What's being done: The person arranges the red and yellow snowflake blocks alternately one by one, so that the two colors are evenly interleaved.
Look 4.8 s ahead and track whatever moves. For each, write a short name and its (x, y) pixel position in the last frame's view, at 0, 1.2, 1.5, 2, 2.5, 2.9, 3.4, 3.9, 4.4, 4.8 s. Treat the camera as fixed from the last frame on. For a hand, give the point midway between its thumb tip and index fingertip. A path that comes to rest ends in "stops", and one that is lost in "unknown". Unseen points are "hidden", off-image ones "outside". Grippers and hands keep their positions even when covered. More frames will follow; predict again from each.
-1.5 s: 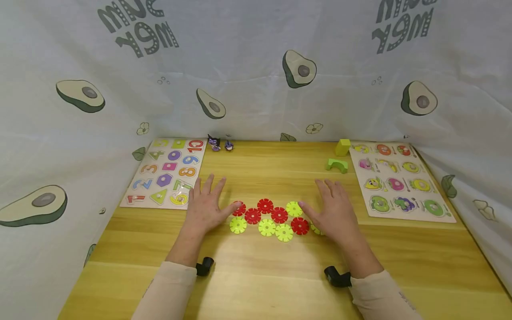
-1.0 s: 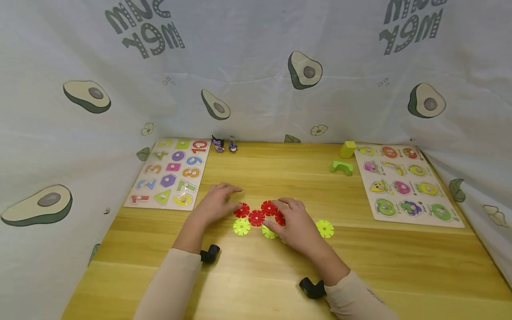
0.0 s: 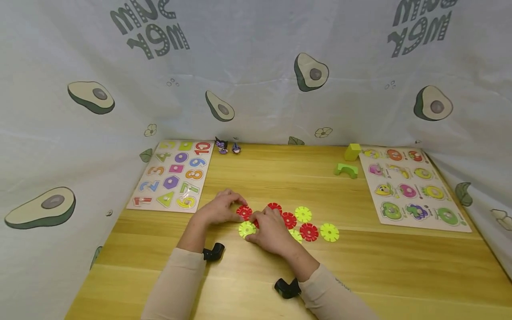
red snowflake block: (244, 212) (215, 184) (215, 185) (213, 185) (214, 184) hidden hidden hidden hidden hidden
yellow snowflake block: (247, 230) (253, 212) (243, 200) (230, 184) stops
left hand: (254, 214) (223, 179) (225, 185) (223, 185) (223, 184) (235, 183) (241, 184) stops
right hand: (256, 233) (261, 209) (251, 198) (239, 183) (239, 183) (250, 180) (267, 220) (270, 221) (269, 223) (263, 214)

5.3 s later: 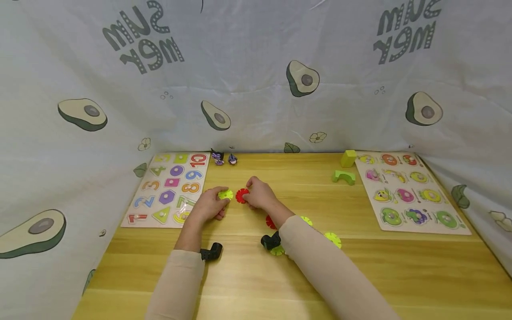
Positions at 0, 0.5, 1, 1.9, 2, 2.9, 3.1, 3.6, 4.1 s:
yellow snowflake block: (277, 251) (277, 251) (277, 251) (277, 245) (277, 245) (259, 203) (260, 197) stops
left hand: (238, 195) (238, 195) (249, 196) (253, 197) (253, 197) (252, 197) (253, 197) (253, 197) (263, 197)
right hand: (253, 193) (252, 189) (272, 215) (285, 248) (285, 248) (267, 200) (269, 194) (267, 192) (277, 206)

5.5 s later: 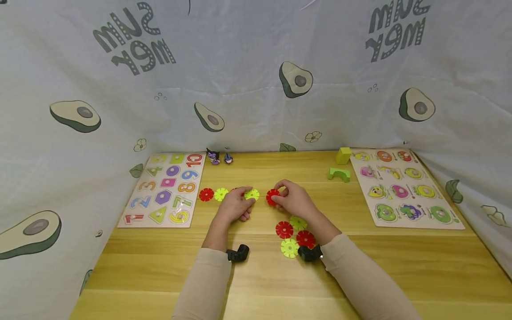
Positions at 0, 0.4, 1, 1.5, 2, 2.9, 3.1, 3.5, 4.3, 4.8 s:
yellow snowflake block: (290, 248) (290, 248) (290, 248) (290, 248) (289, 247) (289, 202) (286, 195) stops
left hand: (263, 195) (264, 195) (269, 196) (280, 195) (279, 194) (278, 195) (279, 195) (278, 195) (292, 195) (291, 196)
right hand: (282, 196) (278, 193) (286, 194) (296, 235) (297, 252) (299, 201) (297, 192) (294, 192) (294, 227) (294, 231)

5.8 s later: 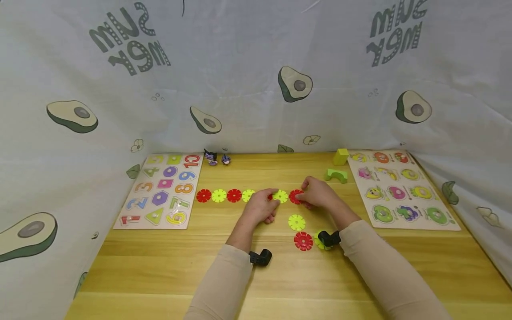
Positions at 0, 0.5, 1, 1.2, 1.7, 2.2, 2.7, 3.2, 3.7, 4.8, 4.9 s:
yellow snowflake block: (297, 222) (297, 222) (298, 222) (299, 221) (303, 219) (314, 196) stops
red snowflake block: (303, 241) (303, 241) (303, 241) (303, 241) (303, 241) (303, 241) (303, 241) (303, 241) (305, 241) (328, 196) (326, 196)
left hand: (289, 196) (292, 197) (307, 197) (306, 197) (306, 197) (306, 197) (306, 197) (315, 197) (324, 198) stops
right hand: (310, 195) (312, 199) (307, 221) (307, 221) (315, 215) (326, 194) (323, 193) (319, 227) (315, 245) (342, 192) (341, 192)

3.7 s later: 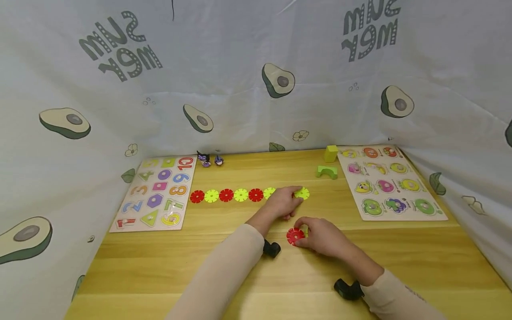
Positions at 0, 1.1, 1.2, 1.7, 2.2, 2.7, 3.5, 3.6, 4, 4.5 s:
red snowflake block: (295, 236) (319, 193) stops
yellow snowflake block: (314, 235) (314, 235) (314, 235) (314, 235) (314, 235) (315, 233) (339, 198) (336, 195) stops
left hand: (314, 195) (314, 194) (314, 194) (314, 194) (327, 194) (329, 195) (329, 195) (329, 195) (329, 195) (305, 210)
right hand: (305, 240) (331, 188) (331, 188) (329, 192) (326, 228) (326, 235) (352, 197) (351, 194) (348, 194) (364, 191)

